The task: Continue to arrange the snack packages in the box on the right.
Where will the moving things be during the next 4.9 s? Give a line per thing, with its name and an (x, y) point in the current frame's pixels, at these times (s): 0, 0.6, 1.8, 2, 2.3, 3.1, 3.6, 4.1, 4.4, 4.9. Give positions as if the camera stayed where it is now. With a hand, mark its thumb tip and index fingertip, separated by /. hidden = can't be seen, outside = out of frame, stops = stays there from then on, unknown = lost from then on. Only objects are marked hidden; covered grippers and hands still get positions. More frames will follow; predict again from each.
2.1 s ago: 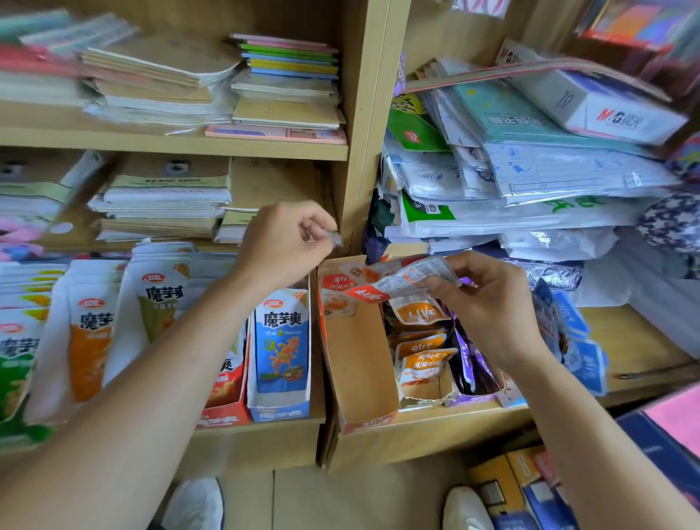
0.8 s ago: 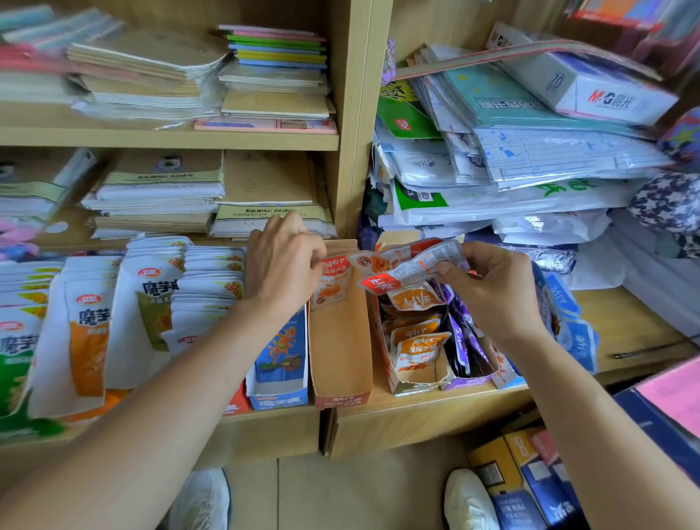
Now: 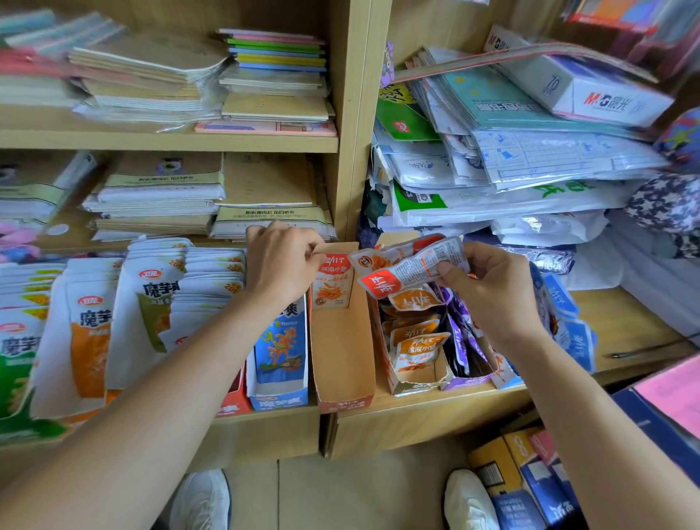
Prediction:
red cardboard display box: (342, 333) (369, 344) (369, 344) (369, 344) (369, 344) (356, 341) (356, 348) (358, 349) (353, 346) (354, 336)
bunch of red and white snack packets: (411, 266) (409, 259) (429, 230) (416, 236) (407, 249) (341, 267) (339, 280) (343, 290) (340, 293) (334, 291)
left hand: (326, 248)/(324, 246) (342, 253)/(345, 231) (359, 248)/(369, 196) (384, 295)/(409, 239) (369, 256)/(386, 240) (331, 238)/(332, 239) (338, 262)/(340, 234) (341, 269)/(335, 259) (340, 274)/(341, 260) (325, 277)/(344, 244)
right hand: (440, 263)/(437, 253) (442, 264)/(436, 253) (421, 267)/(432, 241) (423, 252)/(407, 238) (413, 276)/(416, 251) (333, 435)/(333, 386) (366, 417)/(340, 388) (364, 406)/(337, 386) (367, 412)/(333, 388) (370, 405)/(339, 376)

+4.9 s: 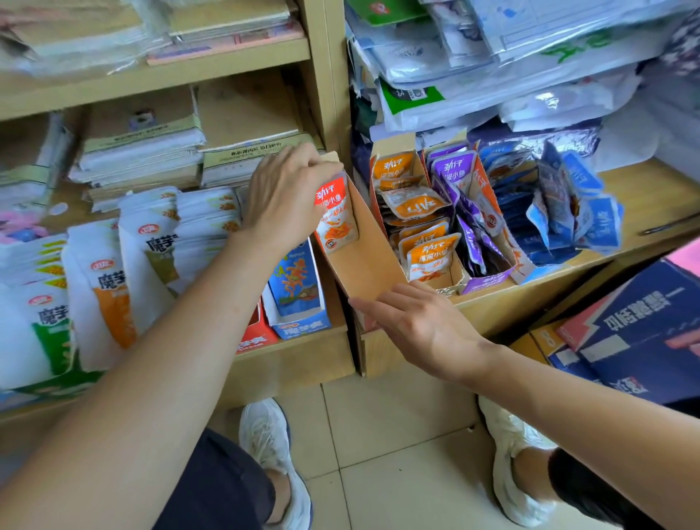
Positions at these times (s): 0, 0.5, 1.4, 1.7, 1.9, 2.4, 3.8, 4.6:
bunch of red and white snack packets: (335, 214) (337, 215) (323, 197) stops
display box of orange snack packets: (415, 219) (415, 219) (429, 219) (447, 217) (471, 213) (477, 224) (444, 221) (444, 221)
left hand: (323, 201)/(336, 162) (323, 175)/(321, 162) (420, 234)/(420, 190) (435, 231)/(441, 200) (449, 225)/(457, 197) (436, 165)/(439, 161) (414, 160)/(409, 162) (425, 180)/(419, 177)
right hand: (390, 318)/(354, 295) (381, 316)/(348, 301) (449, 303)/(437, 286) (459, 284)/(464, 291) (476, 280)/(482, 289) (500, 224)/(507, 202) (454, 162)/(451, 150) (466, 215)/(461, 212)

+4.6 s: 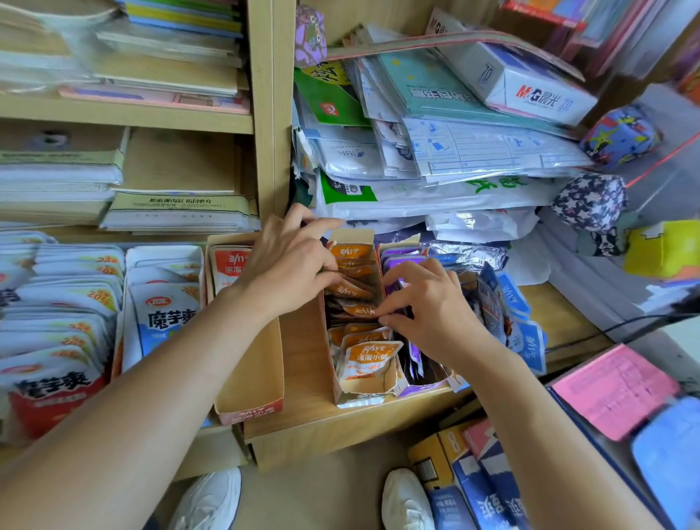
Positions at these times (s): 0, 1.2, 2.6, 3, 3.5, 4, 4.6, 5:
left hand: (345, 275)/(340, 270) (352, 269)/(342, 266) (329, 286)/(329, 279) (333, 291)/(340, 283) (340, 287)/(345, 279) (332, 292)/(346, 292) (341, 335)/(344, 321) (344, 307)/(347, 298)
right hand: (380, 318)/(375, 314) (373, 313)/(370, 289) (379, 307)/(374, 282) (377, 316)/(372, 314) (374, 326)/(374, 304) (377, 346)/(368, 330) (379, 358)/(380, 348) (381, 356)/(382, 338)

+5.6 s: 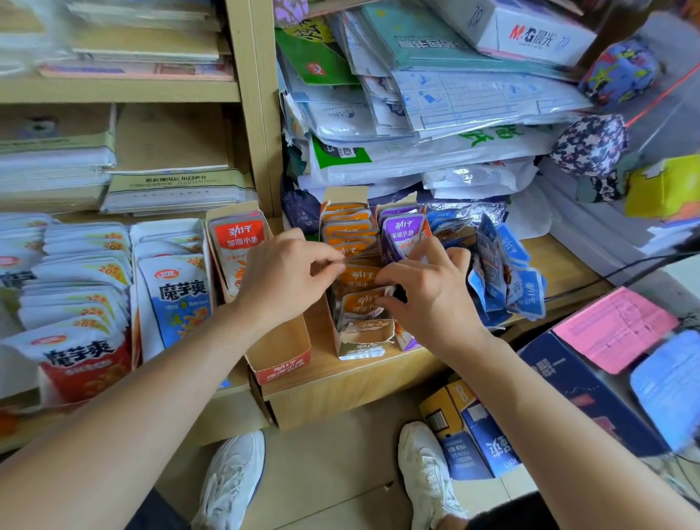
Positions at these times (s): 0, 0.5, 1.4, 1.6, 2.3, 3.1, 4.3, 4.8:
orange and white snack packet: hidden (356, 285) (354, 263) (355, 259) (366, 284) (359, 294) hidden hidden
left hand: (344, 263)/(344, 250) (356, 299)/(356, 279) (335, 242)/(338, 233) (335, 238)/(340, 231) (352, 261)/(368, 246) (342, 289)/(351, 279) (349, 258)/(344, 255) (343, 247)/(343, 249)
right hand: (380, 299)/(384, 281) (384, 311)/(377, 283) (392, 288)/(399, 282) (393, 299)/(397, 291) (387, 304)/(393, 296) (383, 332)/(375, 308) (385, 323)/(374, 298) (385, 318)/(382, 287)

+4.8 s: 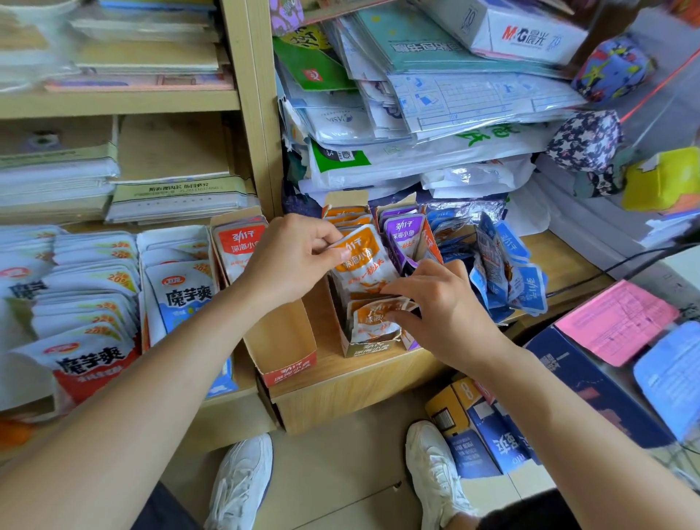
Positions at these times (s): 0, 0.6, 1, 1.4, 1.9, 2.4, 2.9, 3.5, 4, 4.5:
display box of orange snack packets: (361, 276) (361, 276) (350, 285) (342, 293) stops
orange and white snack packet: (362, 262) (357, 259) (349, 268) (348, 281) (343, 277) (343, 277) (343, 277) (343, 277) hidden hidden
orange and white snack packet: (376, 320) (374, 315) (364, 318) (354, 327) (354, 324) (355, 323) (349, 321) (352, 323) (344, 318) (346, 320)
left hand: (345, 249)/(345, 251) (348, 251)/(353, 239) (341, 261)/(345, 242) (341, 278)/(346, 265) (308, 309)/(307, 289) (297, 280)/(306, 249) (313, 281)/(311, 269) (323, 289)/(330, 280) (315, 271)/(321, 263) (311, 258)/(325, 234)
right hand: (389, 318)/(385, 287) (383, 308)/(386, 269) (371, 311)/(404, 302) (365, 323)/(371, 315) (345, 339)/(363, 293) (344, 321)/(384, 265) (345, 321)/(370, 266) (359, 324)/(377, 273) (343, 315)/(369, 253) (340, 316)/(357, 240)

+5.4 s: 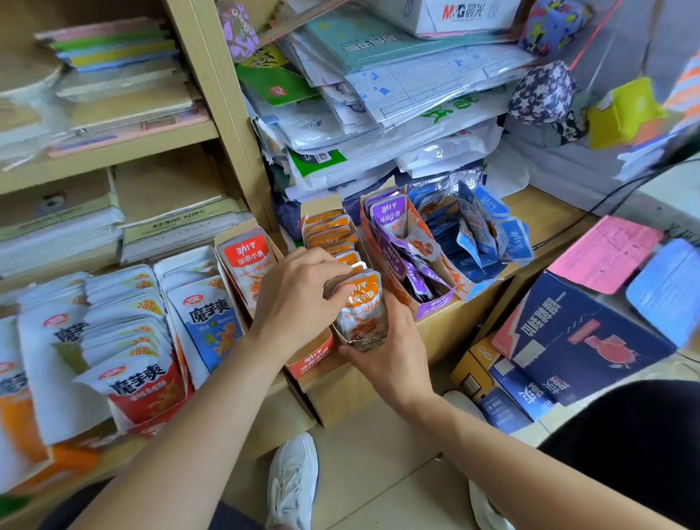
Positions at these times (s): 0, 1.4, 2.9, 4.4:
purple and white snack packet: (405, 257) (401, 241) (411, 205) (404, 196)
left hand: (348, 284)/(348, 267) (383, 251)/(386, 238) (395, 238)/(378, 235) (392, 239)/(381, 220)
right hand: (339, 348)/(381, 289) (431, 274)/(425, 236) (425, 196)/(425, 192) (429, 178)/(423, 181)

